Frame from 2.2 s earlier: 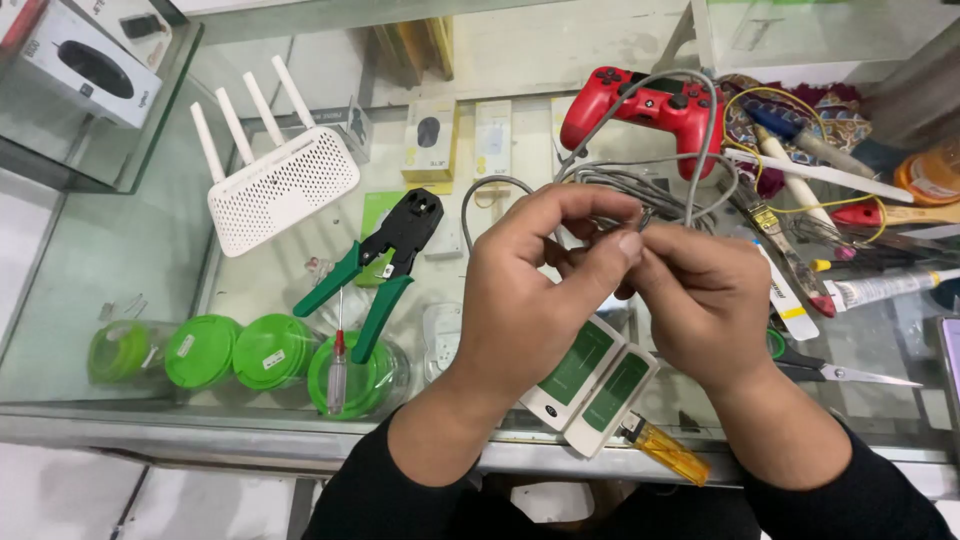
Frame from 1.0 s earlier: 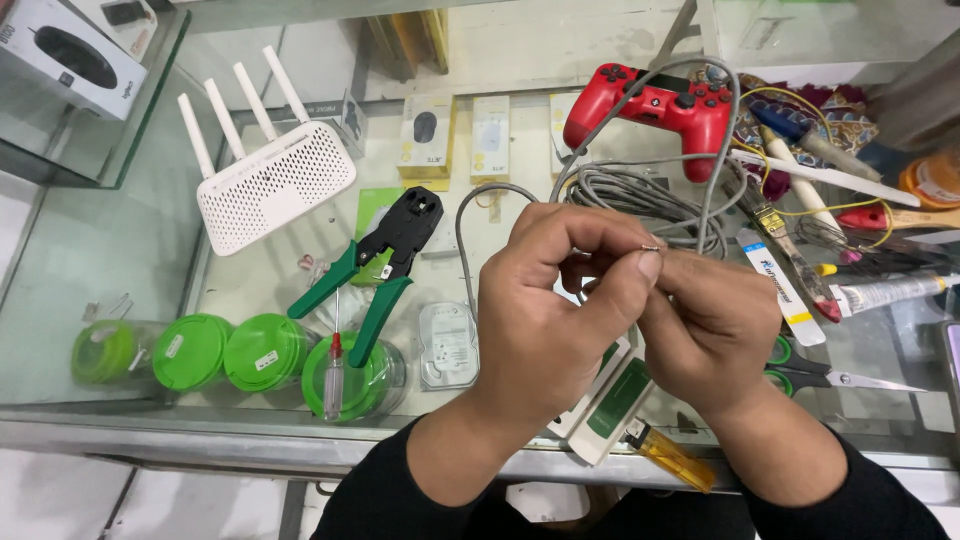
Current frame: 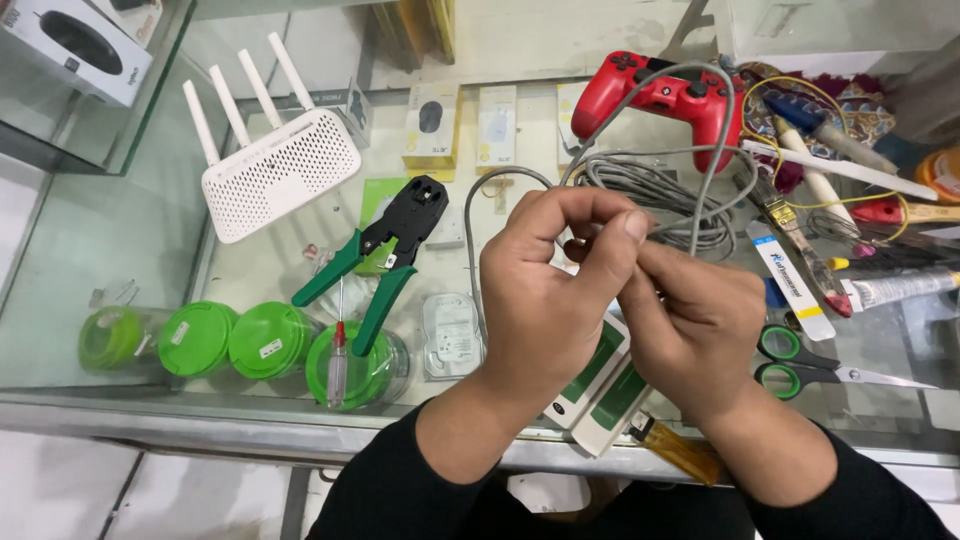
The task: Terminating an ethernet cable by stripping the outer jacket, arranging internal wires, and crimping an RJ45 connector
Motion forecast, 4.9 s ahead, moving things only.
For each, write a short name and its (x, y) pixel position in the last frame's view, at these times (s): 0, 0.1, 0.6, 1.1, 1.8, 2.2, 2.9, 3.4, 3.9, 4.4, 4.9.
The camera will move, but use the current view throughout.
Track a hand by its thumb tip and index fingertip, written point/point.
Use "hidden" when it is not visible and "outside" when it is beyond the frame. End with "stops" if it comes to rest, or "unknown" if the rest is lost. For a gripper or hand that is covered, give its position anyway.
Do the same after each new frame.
gray ethernet cable: (653, 180) (649, 183) (644, 185) (646, 184) (646, 175) (646, 179) (672, 242) (669, 233) (654, 199) stops
yellow lighter: (677, 449) (677, 449) (677, 449) (677, 449) (677, 449) (677, 449) (691, 461) (765, 334) (710, 280) (717, 268) (694, 291)
left hand: (629, 222)/(631, 218) (631, 215)/(631, 218) (605, 215)/(641, 213) (635, 235)/(637, 218) (644, 224)/(657, 207) (651, 231)/(671, 217) (561, 189)/(574, 181) (629, 242)/(648, 247) (631, 234)/(662, 249) (643, 241)/(670, 255) (656, 247)/(679, 259)
right hand: (628, 256)/(608, 260) (626, 256)/(607, 260) (638, 249)/(615, 256) (637, 250)/(625, 276) (633, 222)/(649, 236) (722, 196)/(706, 184) (672, 466)/(694, 409) (739, 343)/(727, 316) (755, 257)/(657, 284) (761, 244)/(677, 260) (696, 265)/(668, 299)

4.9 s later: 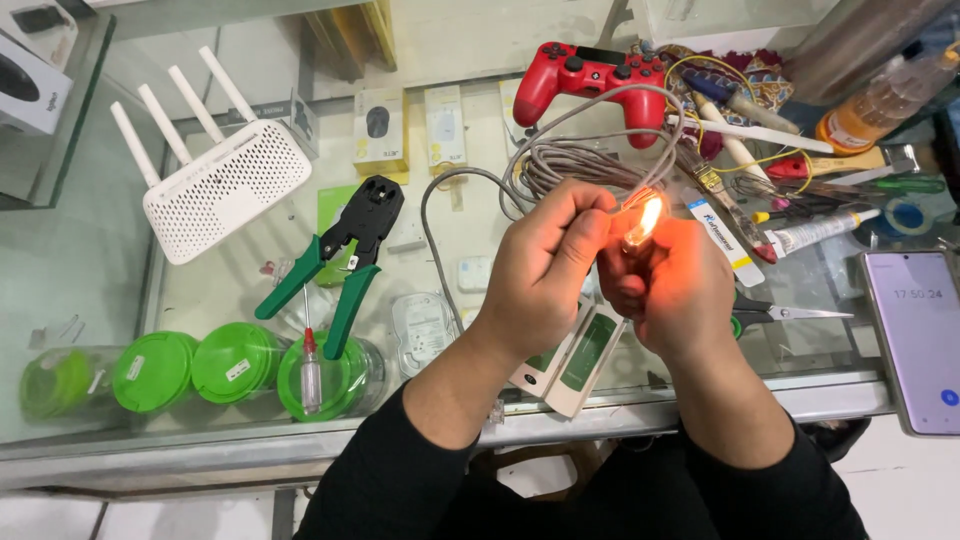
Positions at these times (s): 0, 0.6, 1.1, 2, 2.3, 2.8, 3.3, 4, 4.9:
gray ethernet cable: (585, 162) (595, 163) (601, 181) (569, 133) (572, 144) (582, 146) (568, 150) stops
yellow lighter: (636, 249) (648, 237) (661, 249) (606, 264) (606, 264) hidden hidden hidden hidden
left hand: (596, 209)/(617, 220) (603, 219)/(613, 234) (567, 202)/(592, 207) (542, 176)/(554, 206) (613, 216)/(610, 223) (535, 188)/(541, 173) (556, 201)/(554, 195) (549, 205)/(549, 202) (545, 207)/(548, 203)
right hand: (635, 227)/(616, 262) (665, 204)/(623, 248) (637, 244)/(659, 221) (566, 186)/(549, 160) (628, 165)/(611, 185) (582, 228)/(583, 238) (579, 233)/(579, 241) (570, 235)/(574, 244) (568, 231)/(576, 235)

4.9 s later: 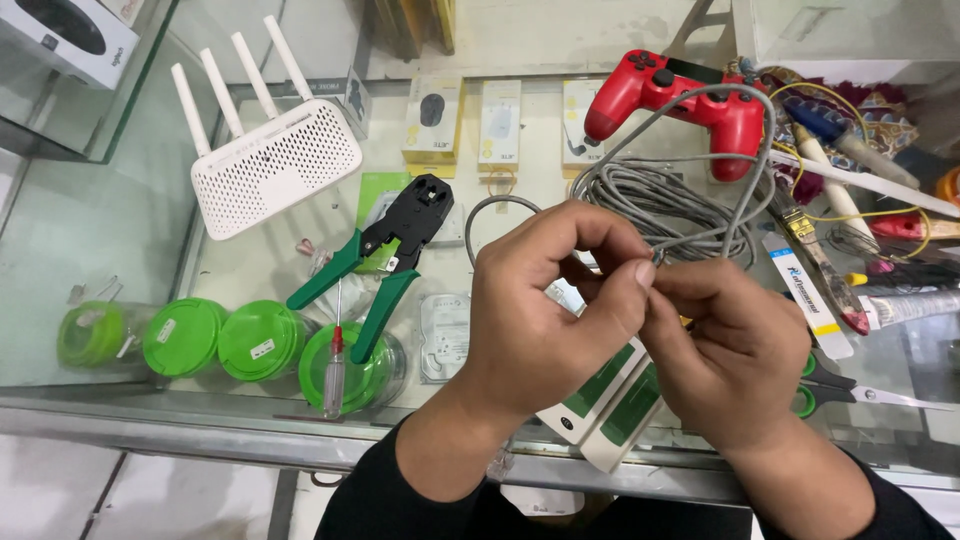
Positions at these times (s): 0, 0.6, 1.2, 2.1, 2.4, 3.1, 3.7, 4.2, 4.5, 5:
gray ethernet cable: (663, 199) (664, 199) (660, 199) (662, 197) (661, 198) (661, 199) (670, 195) (663, 199) (662, 200) (669, 224)
left hand: (635, 267)/(639, 263) (632, 264)/(640, 260) (639, 263)/(641, 257) (644, 262)/(646, 255) (643, 267)/(652, 248) (643, 261)/(646, 257) (640, 253)/(647, 249) (654, 255)/(660, 244) (643, 241)/(656, 239) (596, 187)/(600, 176)
right hand: (644, 284)/(651, 289) (647, 287)/(653, 286) (644, 282)/(651, 284) (654, 282)/(660, 281) (659, 281)/(670, 279) (650, 278)/(659, 282) (634, 289)/(626, 287) (643, 276)/(624, 273) (638, 275)/(628, 266) (592, 291)/(580, 289)

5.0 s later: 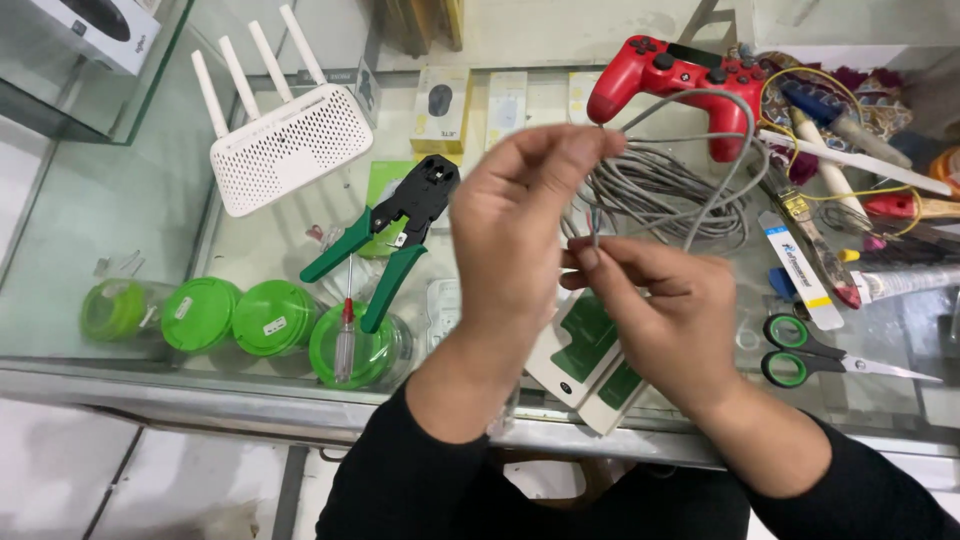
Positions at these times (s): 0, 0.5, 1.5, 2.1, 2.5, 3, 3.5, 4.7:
gray ethernet cable: (660, 189) (670, 200) (651, 215) (642, 196) (661, 172) (651, 170) (650, 176) (649, 178)
clear RJ45 connector: hidden (563, 295) hidden (543, 289) (564, 195) (564, 198) (563, 201) (575, 216)
left hand: (591, 144)/(595, 137) (317, 249)/(365, 239) (523, 442)/(541, 423) (545, 296)/(540, 272) (565, 209)/(561, 184) (567, 219)/(568, 188) (569, 221)/(570, 194) (577, 234)/(586, 200)
right hand: (589, 252)/(577, 252) (637, 219)/(616, 218) (760, 146)/(724, 142) (675, 199)/(655, 193) (653, 235)/(639, 212) (618, 237)/(615, 221) (614, 238)/(611, 221) (601, 244)/(600, 225)

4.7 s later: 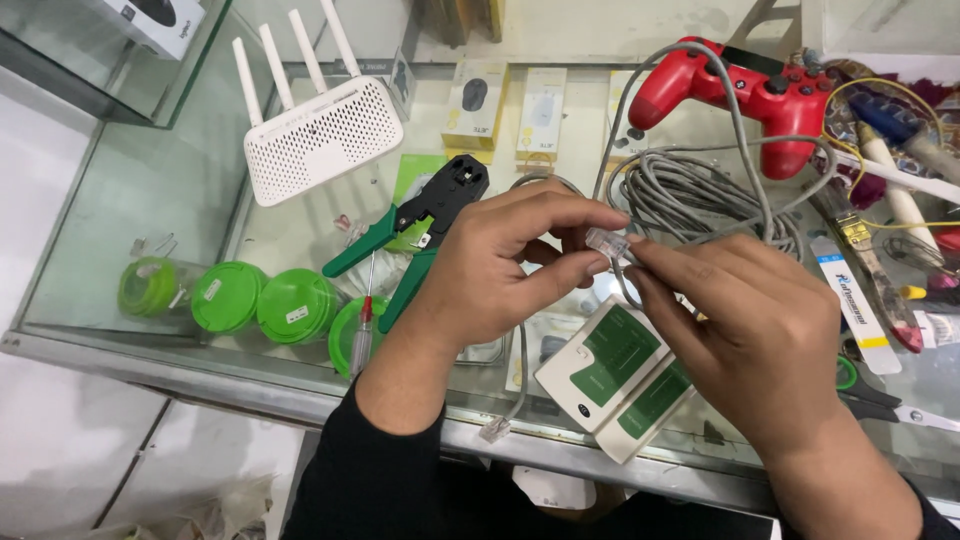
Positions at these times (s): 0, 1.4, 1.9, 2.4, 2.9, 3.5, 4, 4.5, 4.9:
gray ethernet cable: (693, 198) (694, 196) (693, 196) (691, 198) (689, 198) (711, 198) (724, 201) (739, 206) (727, 205)
clear RJ45 connector: (606, 243) (602, 254) (607, 261) (607, 263) (606, 262) (573, 286) hidden hidden hidden
left hand: (607, 255)/(620, 220) (610, 266)/(620, 239) (613, 274)/(622, 247) (614, 281)/(624, 250) (614, 277)/(623, 246) (569, 291)/(588, 277) (598, 243)/(574, 258) (708, 243)/(720, 207) (681, 246)/(689, 214)
right hand: (634, 266)/(634, 245) (641, 266)/(637, 244) (644, 263)/(642, 247) (643, 264)/(641, 252) (641, 265)/(644, 252) (726, 240)/(733, 238) (757, 236)/(761, 254) (723, 257)/(729, 268) (701, 262)/(714, 274)

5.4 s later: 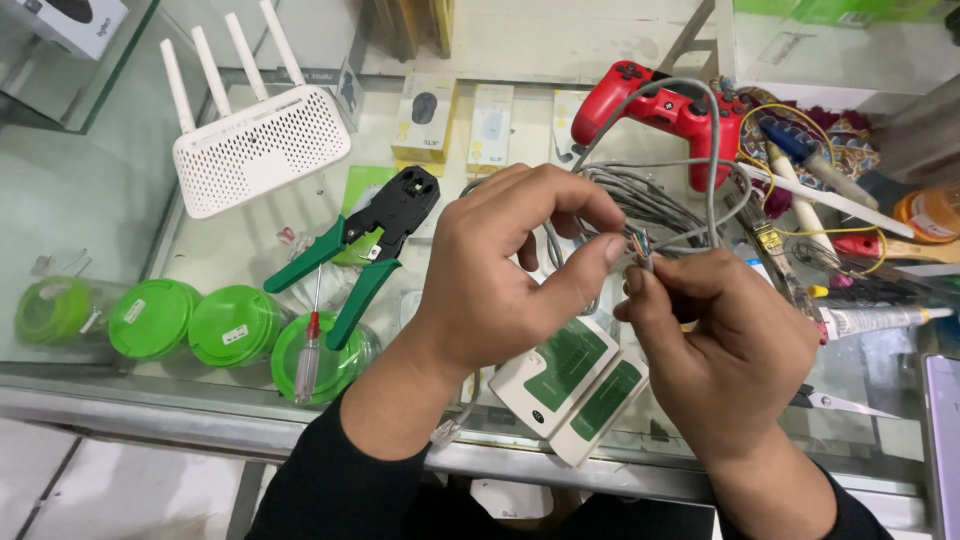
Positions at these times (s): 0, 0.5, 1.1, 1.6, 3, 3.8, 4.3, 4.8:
left hand: (614, 239)/(612, 229) (612, 242)/(609, 240) (611, 240)/(606, 245) (613, 246)/(611, 251) (600, 245)/(625, 224) (585, 253)/(618, 235) (581, 245)/(608, 220) (594, 230)/(612, 224)

